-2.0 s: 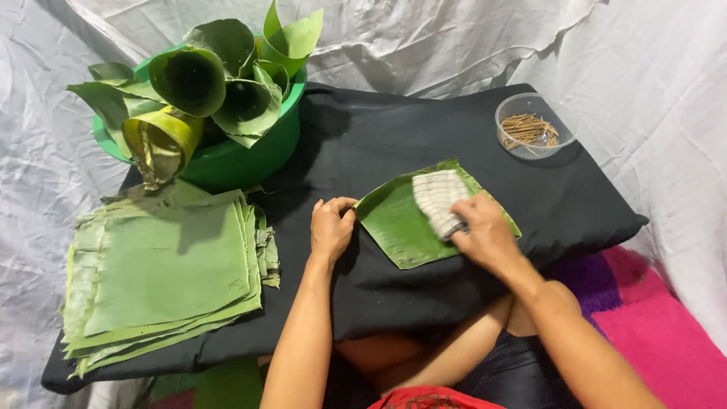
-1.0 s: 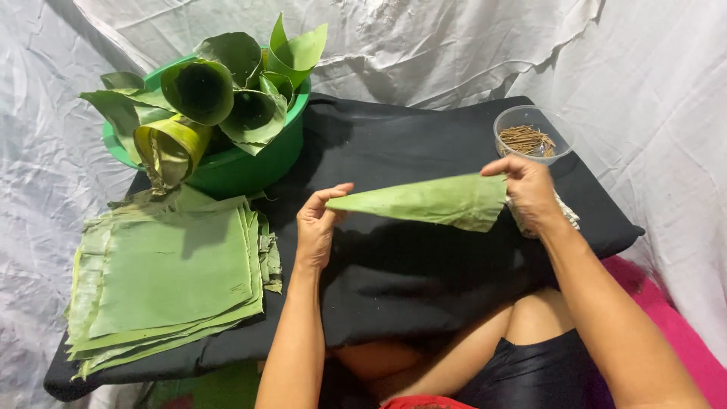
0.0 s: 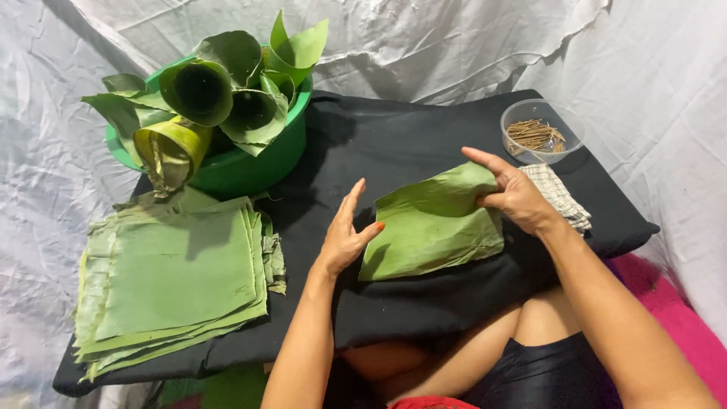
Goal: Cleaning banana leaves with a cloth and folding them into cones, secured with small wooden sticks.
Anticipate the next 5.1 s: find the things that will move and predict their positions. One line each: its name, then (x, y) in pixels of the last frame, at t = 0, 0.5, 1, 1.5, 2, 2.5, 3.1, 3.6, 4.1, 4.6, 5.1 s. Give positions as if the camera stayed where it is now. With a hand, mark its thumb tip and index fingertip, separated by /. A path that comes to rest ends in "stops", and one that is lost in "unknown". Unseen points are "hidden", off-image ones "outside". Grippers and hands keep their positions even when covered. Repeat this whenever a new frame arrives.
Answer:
green banana leaf piece: (433, 224) (426, 225) (433, 238) (429, 253) (425, 252) (421, 246) (413, 218) (421, 225) (439, 239) (434, 224) (441, 230)
left hand: (387, 225)/(364, 180) (374, 216)/(382, 210) (383, 226)/(384, 204) (377, 224)/(391, 208) (381, 224)/(388, 195) (370, 227)/(385, 207) (366, 204)/(365, 190) (374, 215)/(375, 196) (374, 217)/(385, 201) (383, 224)/(383, 205) (381, 229)/(387, 216)
right hand: (475, 209)/(469, 150) (470, 193)/(469, 153) (479, 205)/(480, 198) (488, 185)/(492, 181) (420, 217)/(415, 212) (452, 228)/(444, 237) (468, 182)/(478, 173) (441, 212)/(446, 195) (443, 231)/(441, 207) (458, 230)/(449, 206) (458, 220)/(450, 207)

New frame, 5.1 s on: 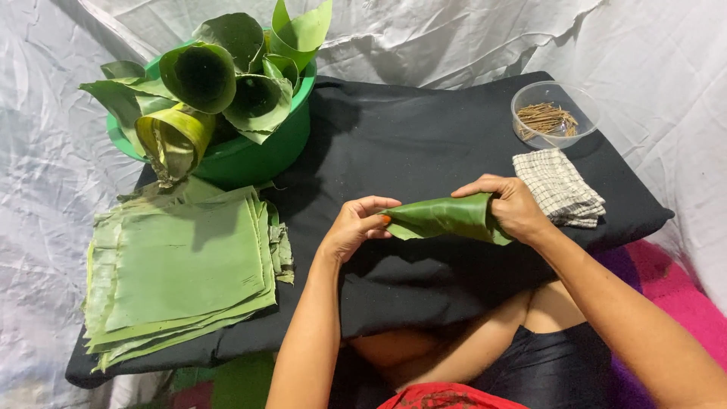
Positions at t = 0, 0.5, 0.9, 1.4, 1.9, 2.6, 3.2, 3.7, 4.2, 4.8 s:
green banana leaf piece: (449, 218) (444, 212) (415, 159) (452, 150) (463, 156) (471, 170) (476, 150) (482, 124) (479, 132) (486, 131)
left hand: (388, 218)/(393, 205) (403, 234)/(406, 210) (374, 197)/(374, 175) (409, 206)/(430, 198) (446, 204)/(423, 171) (486, 188)/(465, 175) (490, 152)/(473, 154) (508, 134)/(483, 131) (505, 144)/(477, 146) (503, 149)/(480, 148)
right hand: (466, 209)/(458, 195) (450, 198)/(442, 172) (465, 166)/(471, 148) (446, 176)/(452, 158) (472, 173)/(487, 163) (492, 200)/(495, 165) (522, 167)/(525, 150) (562, 127)/(564, 114) (557, 123)/(556, 130) (554, 149)/(554, 146)

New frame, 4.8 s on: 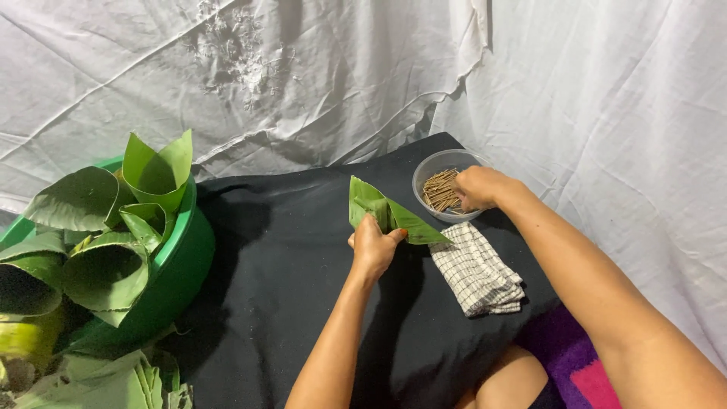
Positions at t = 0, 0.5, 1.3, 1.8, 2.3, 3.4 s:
green banana leaf piece: (389, 215) (372, 211) (369, 221) (379, 229) (382, 233) (380, 248)
small wooden stick: (458, 191) (428, 206) (411, 226) (409, 237) (414, 242) (415, 264)
left hand: (410, 231)/(387, 232) (396, 218)/(382, 220) (404, 234)/(391, 235) (402, 232)/(382, 227) (405, 239)/(390, 229) (372, 261)/(361, 236)
right hand: (468, 207)/(467, 204) (436, 207)/(429, 204) (419, 235)/(412, 230) (417, 236)/(417, 232) (420, 237)/(437, 227) (439, 259)/(439, 241)

